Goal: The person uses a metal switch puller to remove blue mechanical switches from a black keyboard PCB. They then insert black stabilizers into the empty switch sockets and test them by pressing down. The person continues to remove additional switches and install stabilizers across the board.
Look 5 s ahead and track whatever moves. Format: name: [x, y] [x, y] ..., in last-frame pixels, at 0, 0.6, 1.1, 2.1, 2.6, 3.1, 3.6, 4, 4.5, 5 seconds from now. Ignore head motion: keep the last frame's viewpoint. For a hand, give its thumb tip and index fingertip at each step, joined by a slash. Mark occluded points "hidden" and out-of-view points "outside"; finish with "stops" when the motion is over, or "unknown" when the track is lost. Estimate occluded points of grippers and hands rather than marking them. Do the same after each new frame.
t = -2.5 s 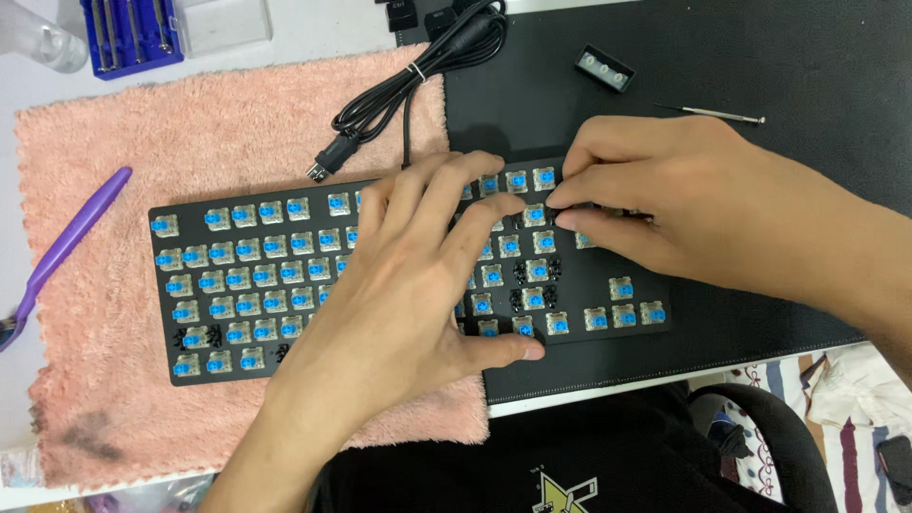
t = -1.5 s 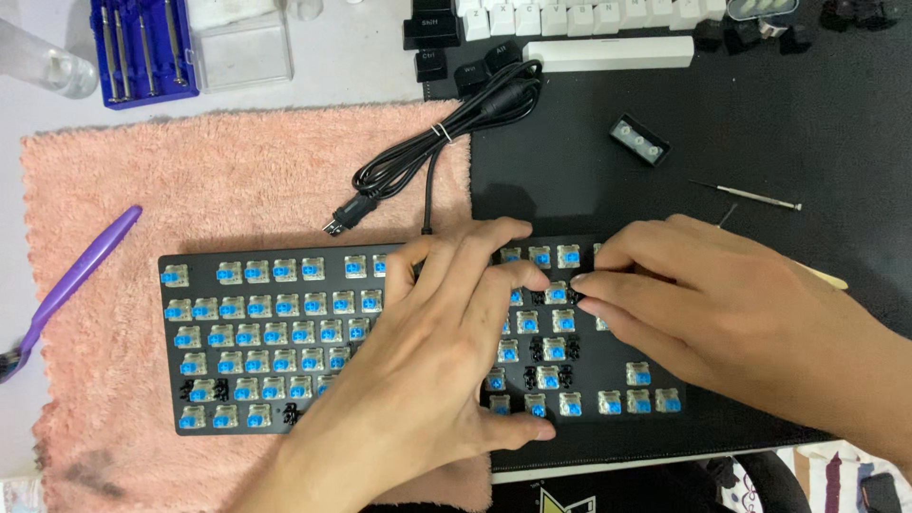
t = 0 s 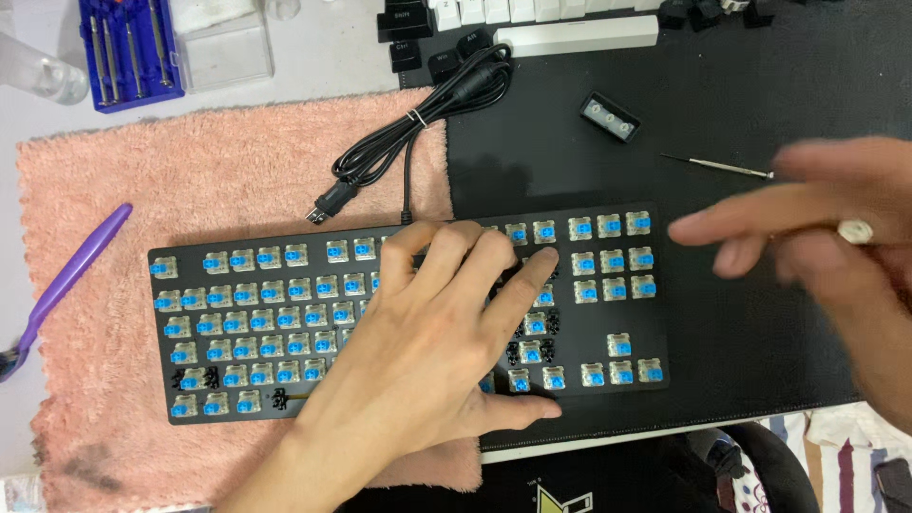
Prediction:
larger silver precision screwdriver: [834, 232] [711, 257] [644, 258] [633, 256] [621, 270] [625, 255] [598, 237] [631, 252] [640, 278] [645, 300]
left hand: [553, 415]/[540, 251] [563, 416]/[544, 250] [565, 416]/[546, 247] [567, 412]/[548, 247] [569, 414]/[545, 246] [568, 412]/[549, 245] [565, 414]/[543, 251] [574, 413]/[520, 276] [576, 418]/[515, 289] [577, 416]/[509, 294]
right hand: [812, 233]/[775, 146] [711, 240]/[665, 279] [619, 262]/[590, 264] [598, 274]/[612, 251] [599, 275]/[596, 264] [598, 259]/[594, 252] [581, 245]/[580, 245] [603, 253]/[615, 252] [630, 263]/[642, 270] [619, 292]/[615, 301]

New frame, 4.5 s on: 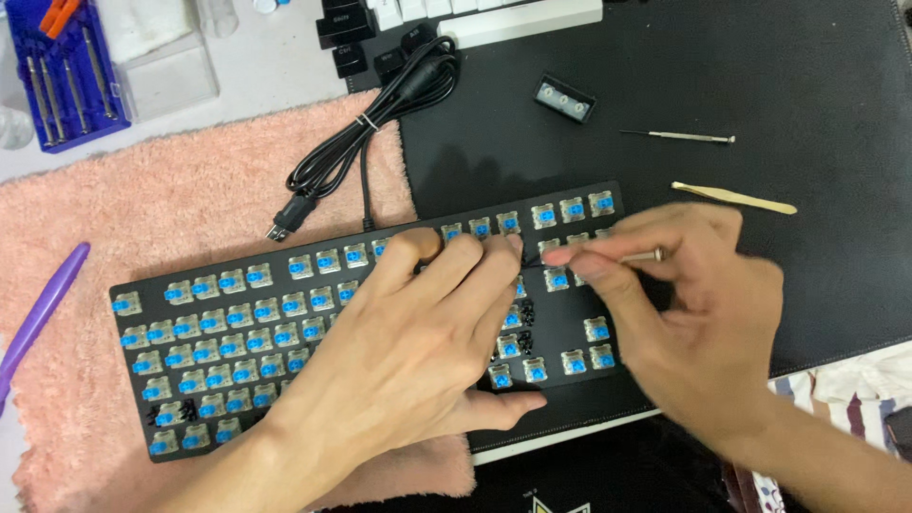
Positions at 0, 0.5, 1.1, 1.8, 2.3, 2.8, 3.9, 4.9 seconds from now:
larger silver precision screwdriver: [598, 259] [603, 281] [608, 257] [598, 303] [591, 309] [583, 302] [550, 277] [568, 285]
left hand: [552, 409]/[476, 285] [554, 407]/[471, 291] [555, 408]/[483, 269] [549, 400]/[459, 301] [550, 407]/[485, 272] [551, 400]/[500, 260] [553, 395]/[518, 235] [551, 393]/[501, 259]
right hand: [585, 246]/[597, 251] [575, 277]/[571, 286] [588, 245]/[604, 245] [588, 286]/[602, 298] [572, 293]/[580, 290] [566, 292]/[574, 284] [569, 289]/[597, 325] [579, 290]/[594, 294]

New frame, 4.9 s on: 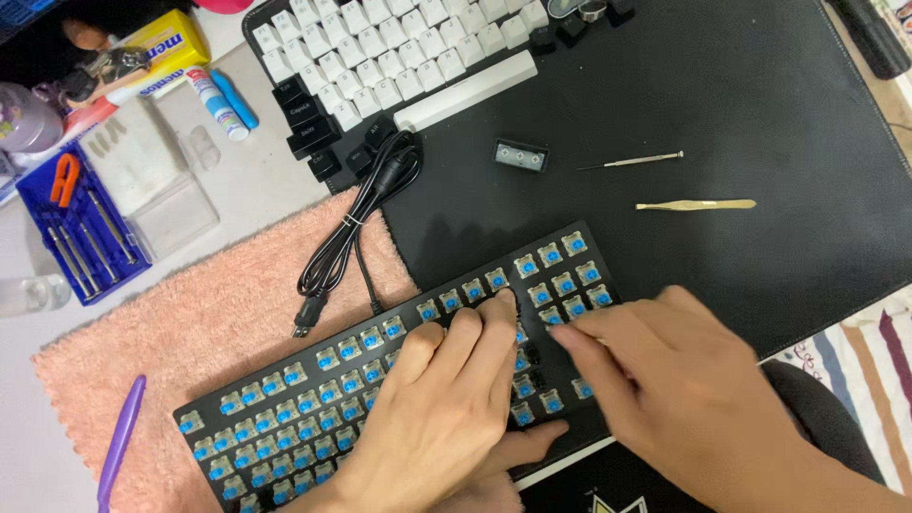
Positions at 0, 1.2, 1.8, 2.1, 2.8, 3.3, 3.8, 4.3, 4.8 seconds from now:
gold metal tweezers: [697, 205] [697, 205] [697, 205] [697, 205] [691, 215] [566, 294] [529, 298] [610, 181] [608, 189]
larger silver precision screwdriver: [559, 331] [623, 270] [660, 264] [686, 233] [656, 246] [656, 246] [656, 246] [656, 246] [664, 246]
left hand: [567, 424]/[496, 319] [443, 358]/[449, 377] [479, 312]/[457, 340] [472, 338]/[509, 324] [476, 330]/[507, 342] [495, 448]/[479, 331] [513, 470]/[459, 329] [511, 462]/[457, 326] [462, 381]/[471, 342]
right hand: [567, 340]/[581, 340] [592, 294]/[602, 312] [621, 289]/[629, 298] [671, 255]/[657, 254] [672, 222]/[668, 212] [571, 309]/[554, 308] [540, 311]/[527, 306] [599, 193]/[580, 196] [677, 263]/[676, 257]

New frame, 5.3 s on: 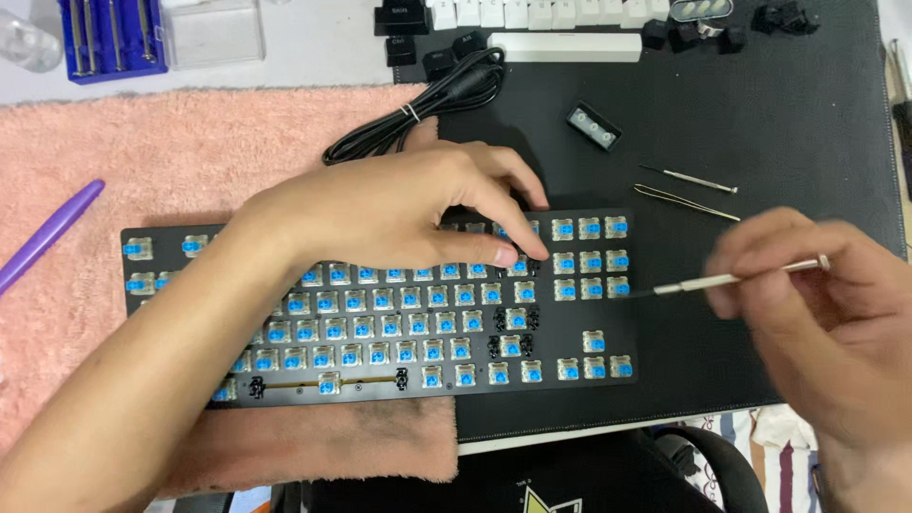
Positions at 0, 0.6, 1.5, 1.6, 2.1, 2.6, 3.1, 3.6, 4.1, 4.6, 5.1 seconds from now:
gold metal tweezers: [687, 202] [687, 202] [687, 202] [687, 202] [687, 202] [687, 202] [693, 213] [604, 278] [584, 273] [589, 272] [630, 239]
larger silver precision screwdriver: [724, 279] [578, 270] [581, 250] [580, 250] [584, 277] [715, 214] [788, 382] stops
left hand: [506, 263]/[535, 267] [508, 261]/[538, 272] [509, 259]/[539, 272] [505, 261]/[535, 269] [507, 255]/[537, 269] [502, 261]/[523, 263] [523, 436]/[521, 268] [525, 421]/[518, 268] [526, 422]/[514, 265] [523, 423]/[513, 265] [525, 427]/[517, 271]
right hand: [754, 275]/[742, 271] [581, 275]/[544, 264] [601, 238]/[569, 257] [592, 241]/[570, 255] [595, 278]/[582, 271] [725, 238]/[758, 224] [714, 221]/[725, 203] [643, 293]/[634, 285] [620, 283]/[609, 274] [627, 281]/[616, 275] [673, 251]/[663, 252]

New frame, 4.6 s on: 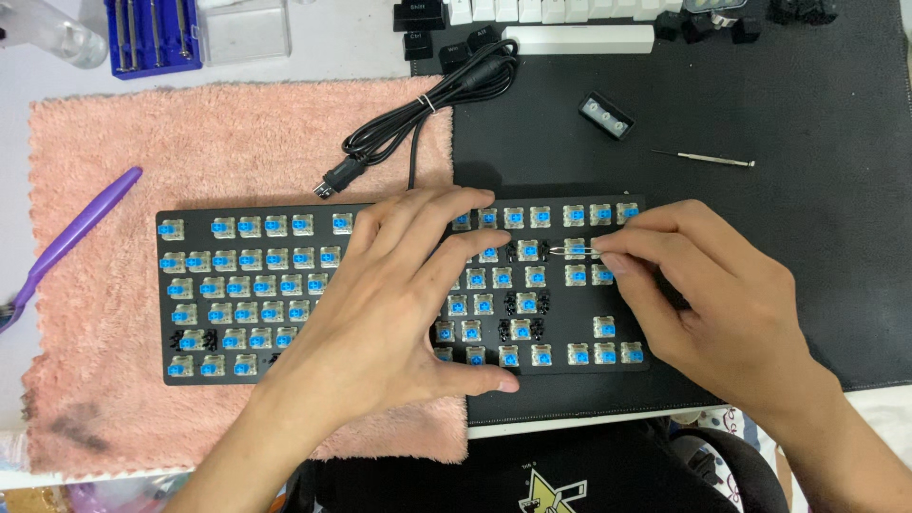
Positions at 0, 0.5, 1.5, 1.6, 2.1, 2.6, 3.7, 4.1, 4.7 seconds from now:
black mechanical keyboard with blue switches: [403, 286] [403, 286] [411, 289] [409, 290] [369, 239] [371, 241] [367, 235] stops
gold metal tweezers: [587, 252] [637, 225] [677, 231] stops
larger silver precision screwdriver: [740, 310] [740, 310] [740, 310] [740, 310] [740, 310] [663, 263] [583, 241] [672, 239] [664, 260]
left hand: [515, 393]/[503, 235] [516, 396]/[507, 241] [482, 408]/[489, 244] [481, 399]/[487, 251] [445, 337]/[450, 195] [475, 334]/[477, 246] [479, 325]/[469, 245] [506, 341]/[501, 217] [508, 322]/[513, 225]
right hand: [617, 251]/[606, 245] [662, 220]/[652, 221] outside/[714, 271] [880, 133]/[700, 275] [703, 256]/[709, 222] [686, 262]/[692, 254] [614, 238]/[610, 241] [693, 234]/[695, 238] [671, 253]/[684, 247]

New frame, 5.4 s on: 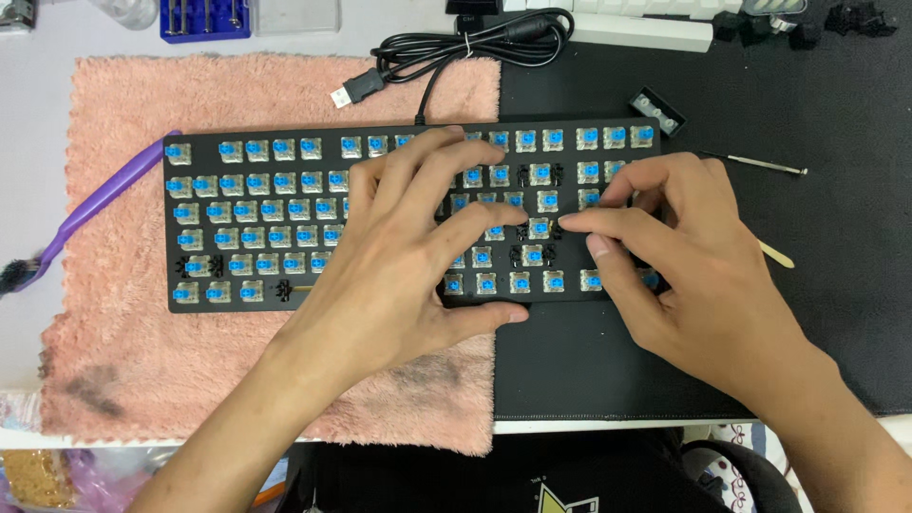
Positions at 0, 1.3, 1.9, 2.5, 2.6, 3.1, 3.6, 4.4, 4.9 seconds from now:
larger silver precision screwdriver: hidden hidden hidden [718, 261] [718, 261] [746, 236] [654, 241] [605, 207] [613, 204]
left hand: [524, 321]/[517, 218] [525, 315]/[516, 222] [524, 316]/[519, 218] [529, 314]/[538, 206] [538, 320]/[548, 207] [542, 312]/[556, 212] [540, 315]/[551, 212] [541, 312]/[547, 214] [540, 304]/[548, 205]
right hand: [605, 237]/[570, 217] [598, 232]/[569, 215] [593, 234]/[570, 214] [801, 216]/[801, 193] [762, 258]/[769, 229] [756, 255]/[748, 240] [648, 241]/[641, 241] [588, 218]/[582, 213] [596, 217]/[588, 211]

